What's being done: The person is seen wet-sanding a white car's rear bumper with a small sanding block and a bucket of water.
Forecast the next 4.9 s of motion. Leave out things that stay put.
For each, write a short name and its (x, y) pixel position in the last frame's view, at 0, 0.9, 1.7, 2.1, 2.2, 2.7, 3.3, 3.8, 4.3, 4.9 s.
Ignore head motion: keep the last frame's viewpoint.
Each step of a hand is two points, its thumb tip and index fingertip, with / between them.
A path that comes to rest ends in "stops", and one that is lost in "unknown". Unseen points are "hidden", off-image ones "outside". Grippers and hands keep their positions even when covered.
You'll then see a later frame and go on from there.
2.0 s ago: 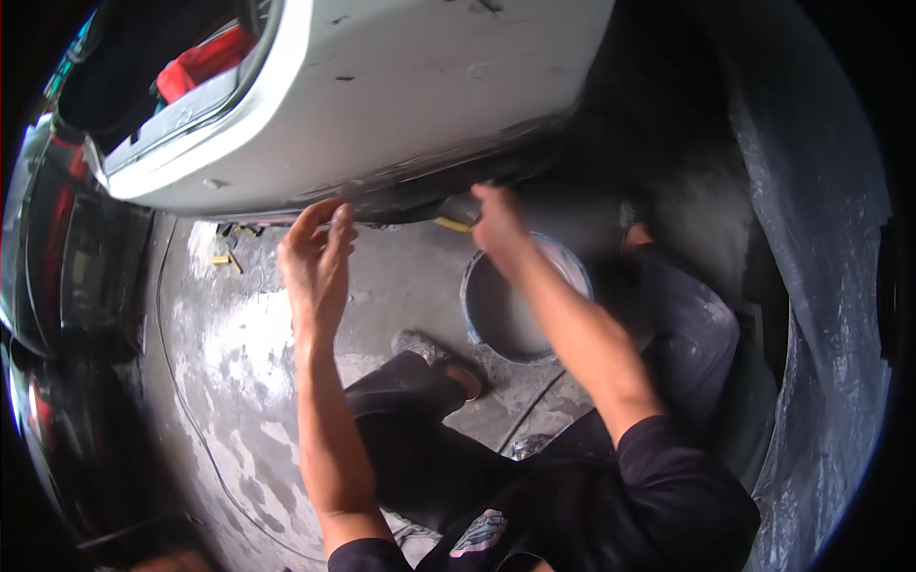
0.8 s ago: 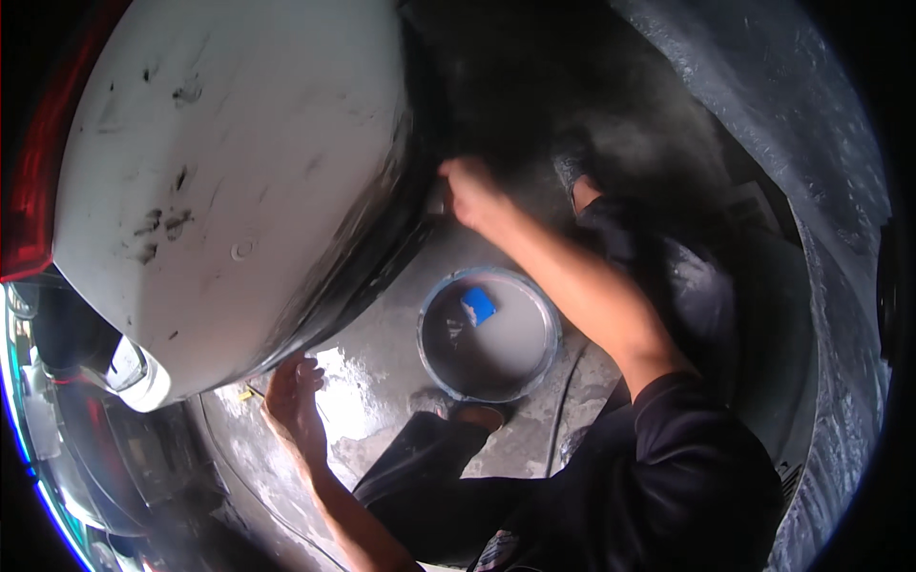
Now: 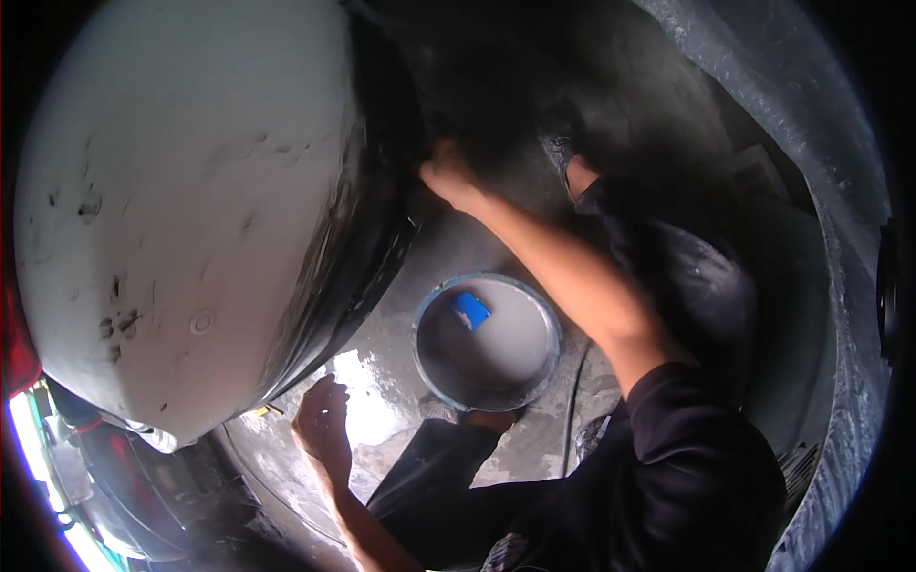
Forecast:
dark sandpaper piece with yellow edge: (429, 154) (404, 258) (383, 207) (430, 167) (423, 165) (394, 204) (404, 173) (429, 159) (416, 164) (424, 144)
left hand: (332, 388)/(330, 374) (387, 273)/(399, 267) (355, 351)/(353, 340) (360, 351)/(352, 337) (363, 347)/(355, 335) (361, 360)/(355, 343) (357, 372)/(350, 353) (345, 388)/(338, 368) (343, 386)/(336, 364) (360, 369)/(354, 344)
right hand: (414, 156)/(405, 141) (414, 253)/(405, 226) (370, 196)/(372, 180) (422, 162)/(413, 156) (420, 166)/(413, 146) (393, 180)/(381, 186) (400, 164)/(396, 158) (421, 154)/(410, 150) (409, 174)/(400, 159) (429, 145)/(425, 136)

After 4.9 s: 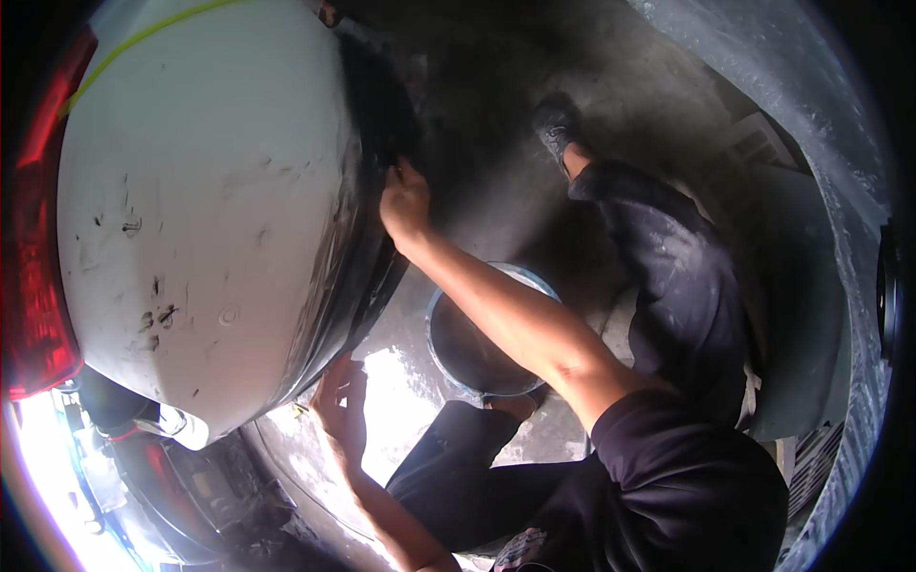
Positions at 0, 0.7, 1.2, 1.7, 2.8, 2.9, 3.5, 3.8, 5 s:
dark sandpaper piece with yellow edge: (396, 166) (404, 156) (398, 173) (387, 281) (408, 232) (406, 213) (404, 220) (422, 195) (410, 211)
blue-rimmed water bucket: (494, 330) (494, 330) (494, 330) (494, 330) (476, 337) (478, 334) (475, 337) (474, 338) (484, 337)
left hand: (359, 371)/(352, 349) (349, 384)/(340, 363) (359, 369)/(350, 347) (378, 298)/(401, 288) (410, 314)/(407, 313) (411, 313)/(414, 316) (410, 314)/(416, 322) (412, 311)/(417, 319) (419, 305)/(421, 313)
right hand: (400, 167)/(397, 158) (383, 170)/(385, 161) (392, 173)/(392, 169) (420, 279)/(394, 263) (378, 213)/(380, 195) (379, 192)/(380, 181) (376, 191)/(378, 175) (394, 168)/(400, 157) (388, 177)/(394, 174)

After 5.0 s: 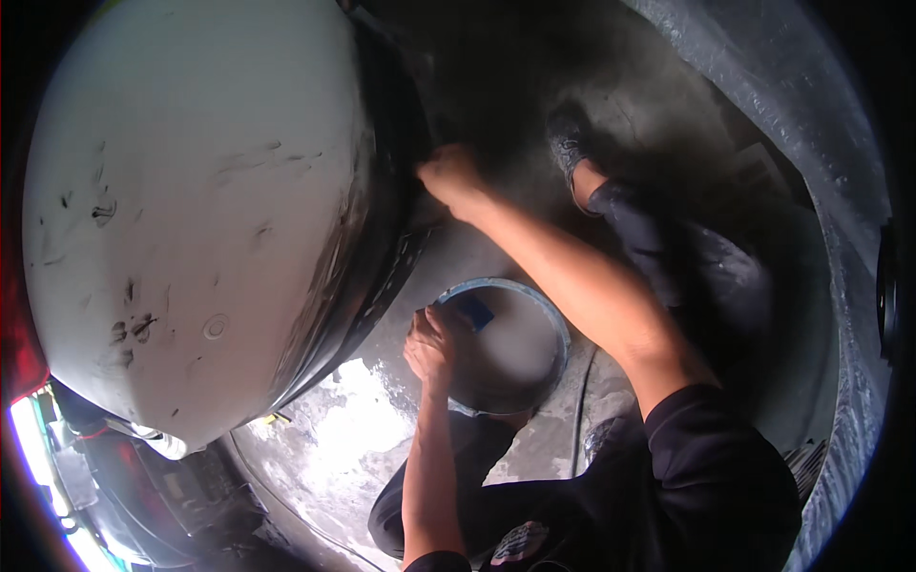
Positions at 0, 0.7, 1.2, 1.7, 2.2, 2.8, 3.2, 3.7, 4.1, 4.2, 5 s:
dark sandpaper piece with yellow edge: (431, 204) (437, 192) (411, 231) (421, 222) (393, 295) (422, 216) (429, 229) (394, 291) (384, 307) (376, 323) (530, 324)
left hand: (428, 306)/(426, 315) (426, 307)/(424, 318) (421, 311)/(419, 321) (425, 308)/(422, 319) (421, 312)/(420, 325) (428, 305)/(429, 319) (443, 295)/(443, 308) (441, 330)/(419, 312) (496, 451)/(483, 426) (510, 449)/(498, 433) (473, 389)/(446, 375)
right hand: (412, 165)/(417, 163) (411, 154)/(404, 158) (402, 170)/(401, 170) (401, 190)/(396, 184) (384, 258)/(385, 247) (408, 217)/(405, 195) (424, 228)/(433, 203) (401, 259)/(397, 271) (381, 287)/(382, 280) (372, 308)/(374, 297) (519, 310)/(507, 304)

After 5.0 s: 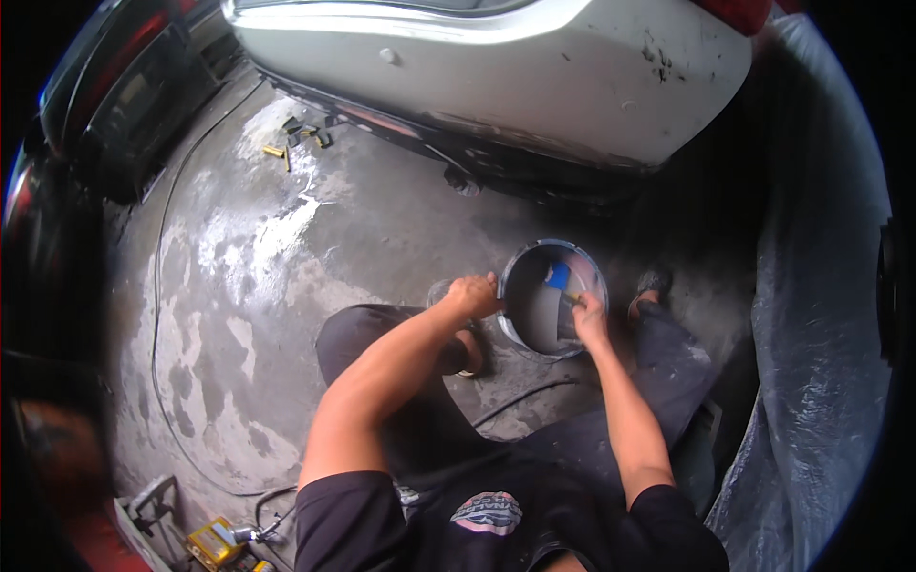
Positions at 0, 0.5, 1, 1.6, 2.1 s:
dark sandpaper piece with yellow edge: (570, 315) (539, 323) (488, 332) (494, 286) (472, 264)
blue-rimmed water bucket: (552, 299) (546, 294) (492, 304) (469, 303) (469, 303)
left hand: (506, 302)/(491, 279) (499, 300)/(487, 290) (440, 296)/(428, 286) (498, 304)/(483, 261) (467, 256)/(480, 244)
right hand: (578, 300)/(574, 291) (545, 322)/(538, 311) (502, 333)/(493, 325) (490, 255)/(493, 265) (494, 246)/(499, 242)

